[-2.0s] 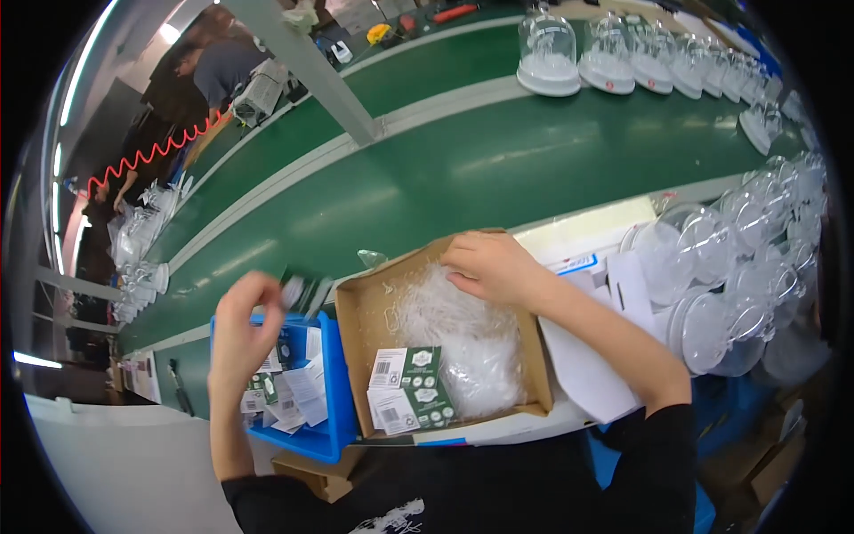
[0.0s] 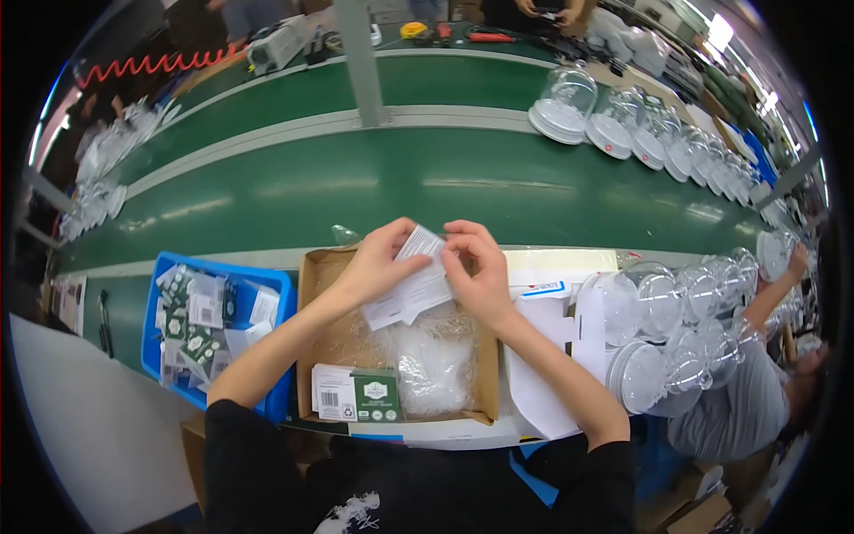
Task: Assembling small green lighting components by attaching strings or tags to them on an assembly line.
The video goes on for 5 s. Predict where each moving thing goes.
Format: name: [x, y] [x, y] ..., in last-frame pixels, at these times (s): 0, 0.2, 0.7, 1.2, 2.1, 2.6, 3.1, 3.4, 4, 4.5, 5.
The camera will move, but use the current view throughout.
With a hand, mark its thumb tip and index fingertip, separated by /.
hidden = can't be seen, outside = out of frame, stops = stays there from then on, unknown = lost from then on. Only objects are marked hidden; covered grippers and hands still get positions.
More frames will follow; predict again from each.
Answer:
green and white folding tag: [422, 251] [427, 257] [417, 257] [423, 252] [416, 256] [420, 270] [422, 236] [422, 243] [402, 263] [433, 275] [439, 283]
left hand: [430, 255]/[426, 244] [431, 268]/[429, 257] [416, 259]/[419, 252] [409, 240]/[424, 227] [420, 257]/[420, 242] [399, 247]/[404, 237] [403, 253]/[400, 247] [388, 241]/[391, 230] [391, 228]/[392, 230] [405, 246]/[414, 241] [416, 261]/[416, 250]
right hand: [447, 255]/[449, 251] [453, 255]/[453, 253] [445, 271]/[447, 263] [437, 275]/[440, 268] [444, 262]/[447, 270] [435, 251]/[434, 256] [429, 261]/[431, 263] [420, 284]/[414, 275] [429, 244]/[412, 255] [438, 249]/[436, 240] [439, 253]/[433, 245]

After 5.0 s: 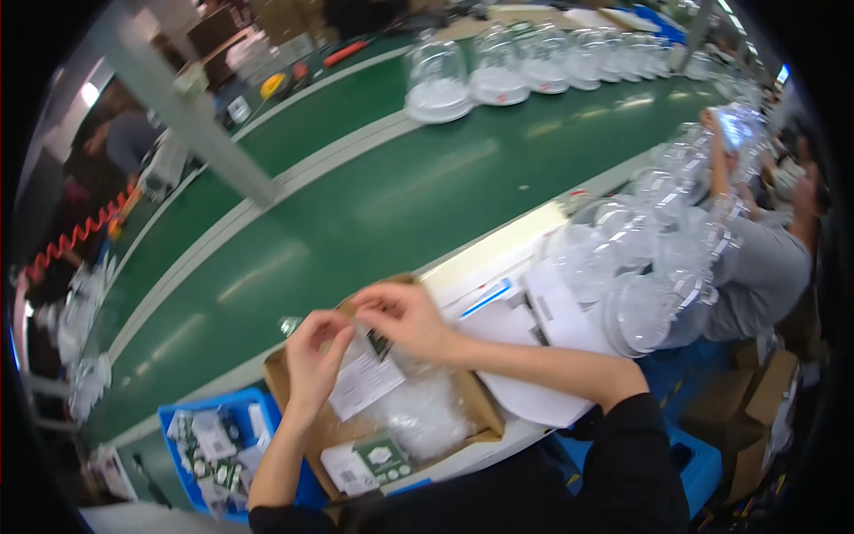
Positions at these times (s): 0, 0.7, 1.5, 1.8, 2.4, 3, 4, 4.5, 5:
green and white folding tag: [378, 342] [378, 344] [384, 340] [363, 354] [361, 354] [371, 351] [255, 412] [316, 494] [227, 474]
left hand: [349, 330]/[344, 320] [353, 327]/[348, 315] [356, 325]/[347, 309] [326, 324]/[320, 313] [329, 326]/[321, 312] [335, 329]/[326, 318] [218, 384]/[220, 377] [319, 446]/[305, 418] [235, 486]/[224, 459]
right hand: [363, 314]/[355, 308] [367, 318]/[361, 316] [371, 316]/[365, 314] [351, 327]/[349, 325] [351, 329]/[352, 325] [354, 332]/[357, 330] [372, 326]/[365, 322] [374, 354]/[369, 345] [378, 358]/[371, 345]

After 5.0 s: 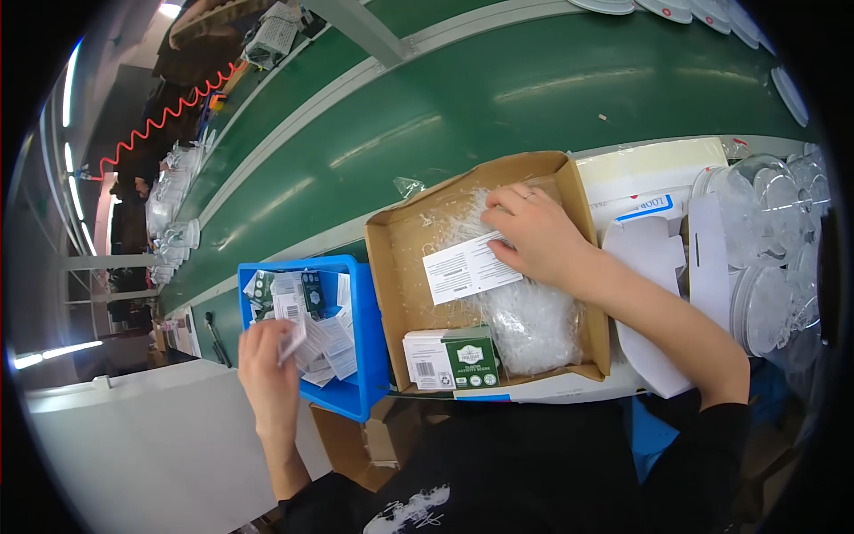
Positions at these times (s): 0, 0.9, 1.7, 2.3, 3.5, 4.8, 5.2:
green and white folding tag: [471, 267] [477, 204] [445, 207] [436, 164] [464, 248] [452, 223] [477, 229]
left hand: [297, 355]/[292, 324] [481, 211]/[475, 182] [437, 201]/[446, 201] [395, 165]/[423, 154] [469, 204]/[470, 207] [453, 198]/[435, 171] [485, 222]/[484, 208]
right hand: [498, 242]/[493, 226] [515, 179]/[504, 166] [492, 221]/[494, 208] [520, 168]/[515, 184] [497, 196]/[490, 195] [489, 221]/[495, 216] [497, 203]/[500, 201]

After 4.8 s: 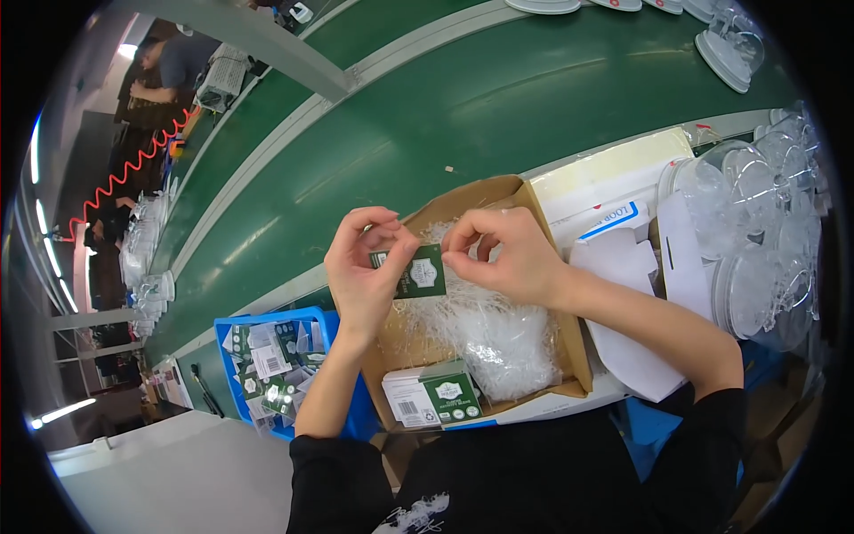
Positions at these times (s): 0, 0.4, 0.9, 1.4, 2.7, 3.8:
green and white folding tag: [412, 271] [440, 272] [440, 271] [432, 293] hidden [426, 211]
left hand: [412, 239]/[391, 215] [449, 258]/[446, 243] [446, 259]/[448, 244] [422, 260]/[423, 239] [420, 275]/[417, 230] [417, 247]/[417, 248]
right hand: [452, 259]/[457, 253] [457, 241]/[461, 237] [457, 247]/[466, 238] [434, 261]/[445, 250] [431, 254]/[444, 247] [452, 238]/[446, 232]

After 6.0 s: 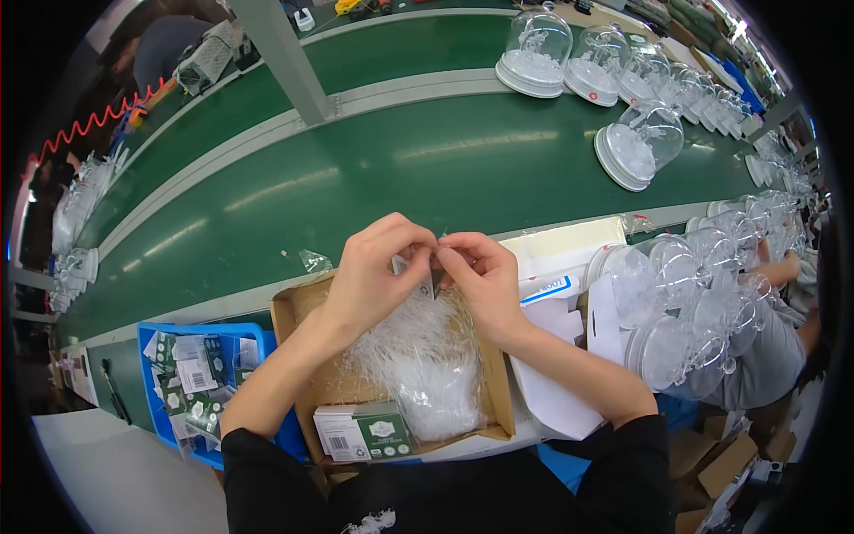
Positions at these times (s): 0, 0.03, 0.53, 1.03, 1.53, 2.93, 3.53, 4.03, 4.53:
green and white folding tag: [364, 434] [364, 434] [364, 434] [364, 434] [364, 434] [364, 434] [364, 434] [362, 430] [347, 406]
left hand: [423, 250]/[429, 242] [423, 250]/[429, 242] [425, 246]/[428, 233] [430, 251]/[430, 238] [429, 252]/[430, 243] [210, 356]/[213, 350] [361, 421]/[360, 396] [362, 421]/[358, 401] [344, 395]/[342, 381]
right hand: [442, 252]/[437, 242] [442, 252]/[437, 242] [448, 247]/[437, 239] [442, 251]/[434, 246] [440, 252]/[437, 248] [410, 304]/[403, 301] [405, 322]/[405, 315] [405, 299]/[405, 297] [413, 280]/[402, 267]

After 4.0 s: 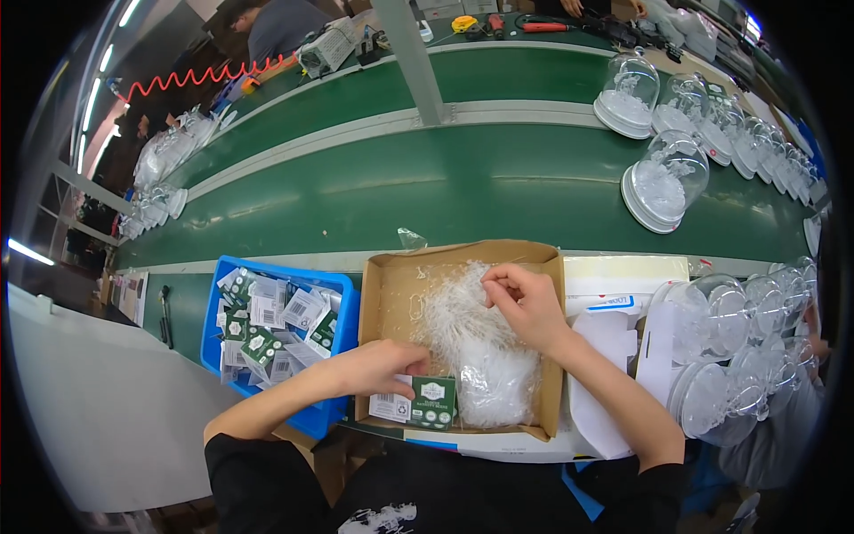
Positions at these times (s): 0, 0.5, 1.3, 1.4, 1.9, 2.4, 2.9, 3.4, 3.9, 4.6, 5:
green and white folding tag: [414, 399] [411, 367] [514, 248] [506, 243] [518, 244] [491, 241] [494, 261] [489, 269] [498, 257] [506, 265] [508, 281]
left hand: [415, 393]/[417, 374] [409, 359]/[411, 347] [503, 249]/[514, 225] [499, 246]/[506, 229] [500, 245]/[512, 213] [491, 234]/[498, 225] [507, 252]/[506, 251] [500, 258]/[500, 251] [506, 264]/[506, 249] [509, 271]/[516, 258] [510, 257]/[509, 257]
right hand: [489, 285]/[489, 284] [500, 270]/[492, 258] [548, 244]/[534, 245] [546, 243]/[532, 244] [530, 254]/[516, 253] [540, 249]/[525, 247] [539, 248]/[523, 244] [512, 260]/[509, 258] [521, 256]/[520, 262] stops

